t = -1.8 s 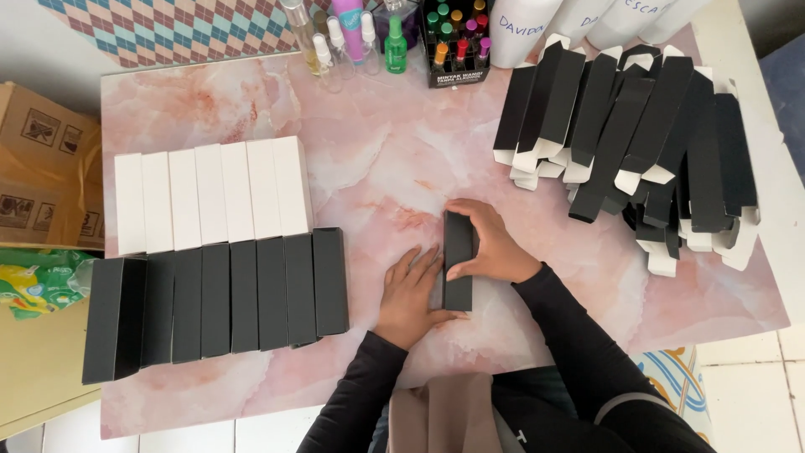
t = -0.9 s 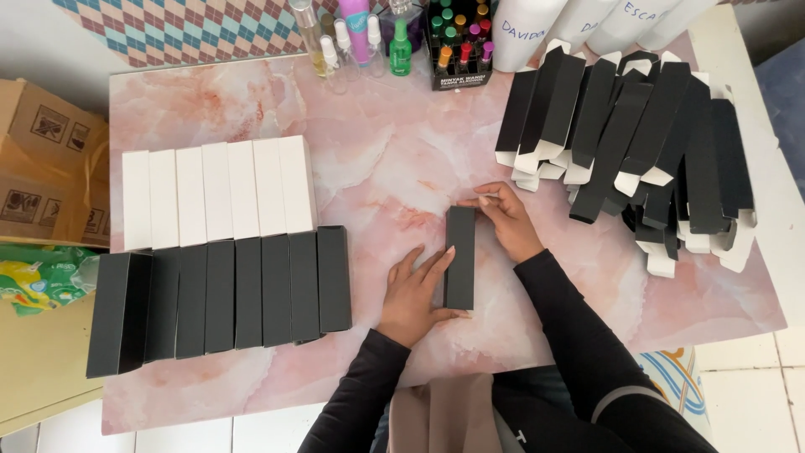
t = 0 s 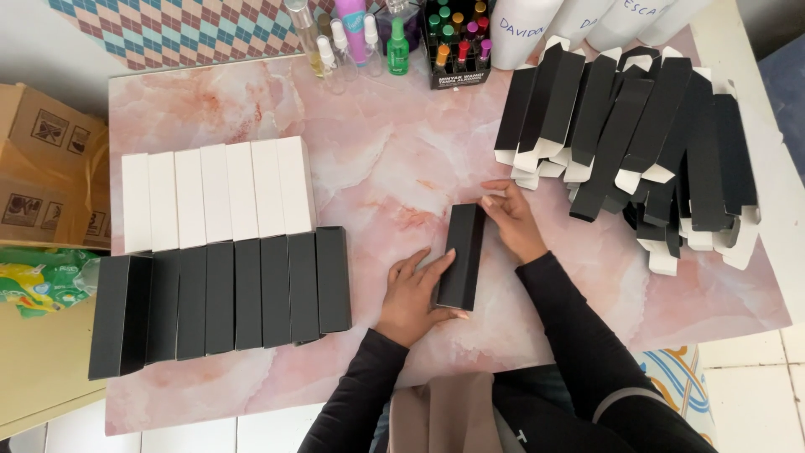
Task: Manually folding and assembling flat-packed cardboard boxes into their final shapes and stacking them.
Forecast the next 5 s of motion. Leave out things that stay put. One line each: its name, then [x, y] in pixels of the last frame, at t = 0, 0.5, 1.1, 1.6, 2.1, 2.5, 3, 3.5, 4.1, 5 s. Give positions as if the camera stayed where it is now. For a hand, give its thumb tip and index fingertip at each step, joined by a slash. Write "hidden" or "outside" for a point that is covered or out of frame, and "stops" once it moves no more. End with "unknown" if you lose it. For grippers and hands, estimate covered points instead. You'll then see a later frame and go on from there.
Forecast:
black cardboard box: [462, 257] [464, 258] [467, 255] [466, 256] [469, 256] [467, 259] [465, 249] [365, 252] [162, 313] [152, 306]
left hand: [465, 316]/[455, 251] [467, 316]/[449, 254] [463, 312]/[452, 255] [464, 311]/[450, 256] [457, 310]/[453, 252] [460, 311]/[451, 255] [460, 303]/[468, 266] [351, 325]/[347, 312] [184, 367]/[88, 405] [179, 351]/[97, 386]
right hand: [485, 200]/[482, 184] [458, 222]/[469, 193] [461, 262]/[467, 197] [463, 199]/[466, 190] [472, 236]/[483, 194] [453, 262]/[456, 204] [477, 191]/[466, 191] [391, 200]/[382, 187] [163, 285]/[151, 254] [158, 279]/[137, 252]

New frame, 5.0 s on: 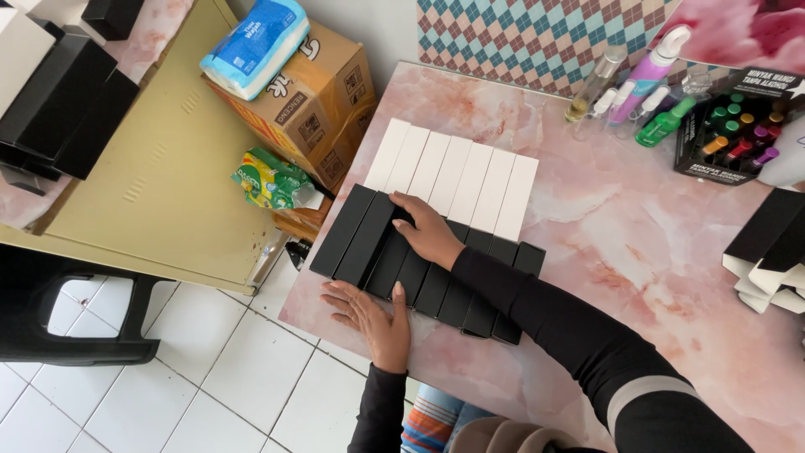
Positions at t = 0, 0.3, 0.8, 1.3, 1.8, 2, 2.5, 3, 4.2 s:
black cardboard box: [786, 239] [786, 239] [786, 239] [786, 239] [786, 239] [793, 230] [714, 253] [608, 321] [601, 332]
left hand: [397, 284]/[331, 277] [419, 293]/[351, 282] [672, 388]/[672, 338] [767, 408]/[778, 367] [802, 303]/outside [795, 270]/outside [744, 303]/[765, 289] [680, 385]/[675, 359] [653, 388]/[667, 333]
right hand: [397, 220]/[392, 193] [414, 242]/[402, 214] [668, 339]/[634, 332] [760, 357]/[751, 368] outside outside outside [682, 349]/[687, 326] [657, 287]/[670, 292]

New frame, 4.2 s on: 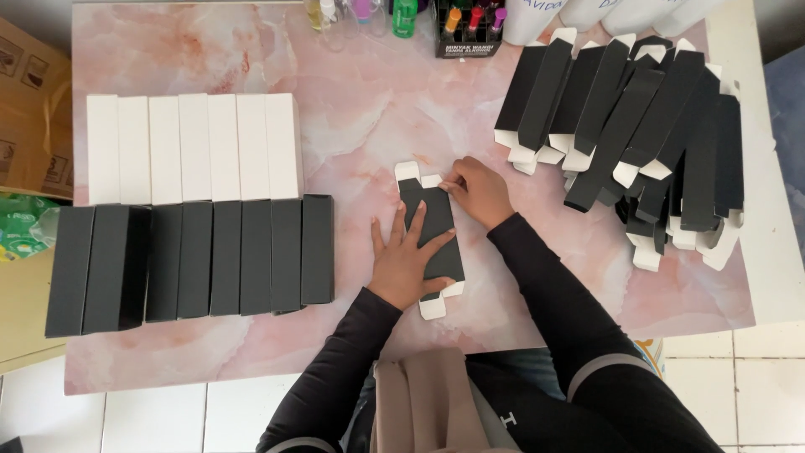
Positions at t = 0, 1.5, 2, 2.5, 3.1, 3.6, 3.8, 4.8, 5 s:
black cardboard box: [431, 235] [428, 235] [431, 234] [436, 254] [439, 265] [438, 262] [440, 263] stops
left hand: [450, 285]/[450, 230] [462, 288]/[443, 219] [462, 266]/[437, 210] [423, 217]/[378, 178] [436, 213]/[428, 198] [432, 220]/[411, 192] [433, 220]/[419, 214] [431, 211]/[435, 206] [426, 212]/[429, 219]
right hand: [443, 185]/[454, 185] [465, 277]/[475, 275] [441, 207]/[453, 168] [444, 209]/[455, 183] [440, 207]/[442, 212] [442, 206]/[443, 211] [442, 206]/[442, 211] [438, 211]/[435, 212] [446, 208]/[445, 212]

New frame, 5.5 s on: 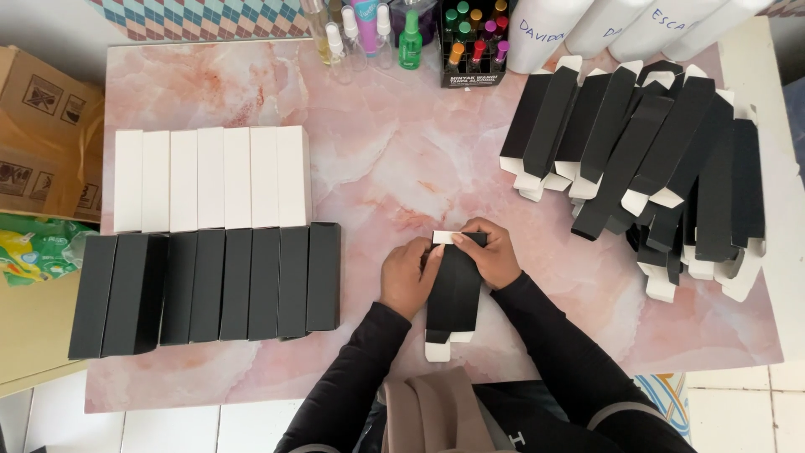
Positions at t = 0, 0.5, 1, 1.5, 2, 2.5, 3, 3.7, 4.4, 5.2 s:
black cardboard box: [455, 288] [450, 288] [449, 291] [447, 290] [453, 233] [411, 236] [444, 287] stops
left hand: [441, 249]/[433, 254] [439, 248]/[436, 254] [445, 262]/[436, 230] [450, 263]/[422, 232] [465, 271]/[434, 231] [380, 228]/[373, 210] [440, 262]/[439, 253] [443, 258]/[439, 252] [434, 249]/[425, 240] [436, 249]/[426, 236]
right hand: [456, 231]/[456, 240] [454, 233]/[454, 242] [443, 240]/[446, 249] [449, 237]/[453, 245] [505, 198]/[505, 213] [460, 243]/[455, 238] [450, 252]/[454, 214] [452, 246]/[450, 234] [452, 240]/[451, 244] [452, 243]/[460, 251]

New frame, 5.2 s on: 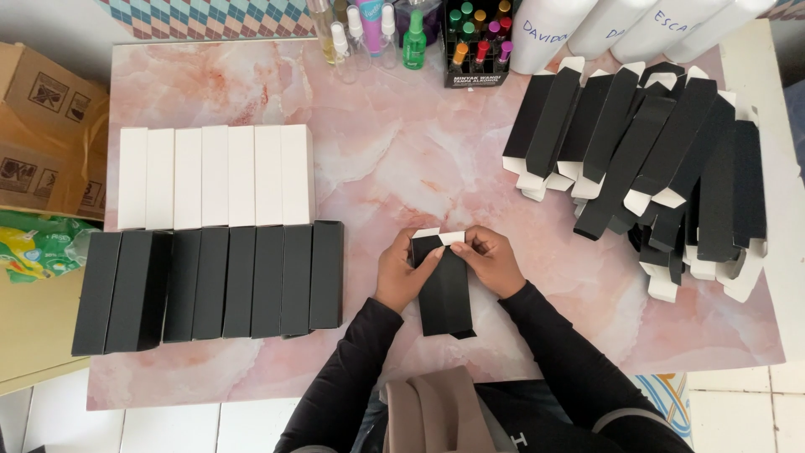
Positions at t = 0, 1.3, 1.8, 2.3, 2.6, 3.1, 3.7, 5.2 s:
black cardboard box: [443, 286] [444, 287] [430, 276] [449, 291] [453, 284] [439, 277] [464, 272] [465, 282]
left hand: [439, 248]/[429, 236] [428, 242]/[419, 255] [383, 235]/[392, 227] [465, 350]/[411, 242] [453, 300]/[434, 257] [453, 292]/[417, 256] [454, 292]/[447, 264] [451, 300]/[457, 278]
right hand: [454, 242]/[463, 251] [458, 243]/[468, 253] [460, 255]/[459, 233] [454, 322]/[450, 288] [460, 298]/[464, 261] [458, 302]/[462, 276] [473, 287]/[473, 260] [476, 300]/[489, 276]

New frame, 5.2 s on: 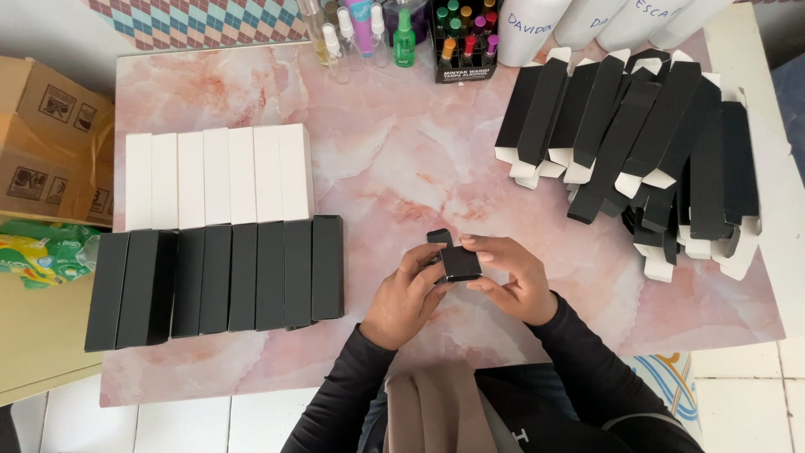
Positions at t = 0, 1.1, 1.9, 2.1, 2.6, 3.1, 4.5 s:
black cardboard box: [458, 263] [456, 261] [414, 233] [430, 239] [448, 267] [451, 265] [451, 260]
left hand: [446, 283]/[450, 260] [450, 284]/[458, 276] [381, 254]/[348, 237] [399, 257]/[372, 245] [452, 288]/[424, 243] [448, 286]/[442, 256] [448, 281]/[447, 273]
right hand: [469, 280]/[480, 255] [476, 277]/[466, 267] [430, 327]/[429, 300] [431, 276]/[426, 255] [449, 288]/[450, 250] [463, 284]/[462, 255] [461, 280]/[458, 275]

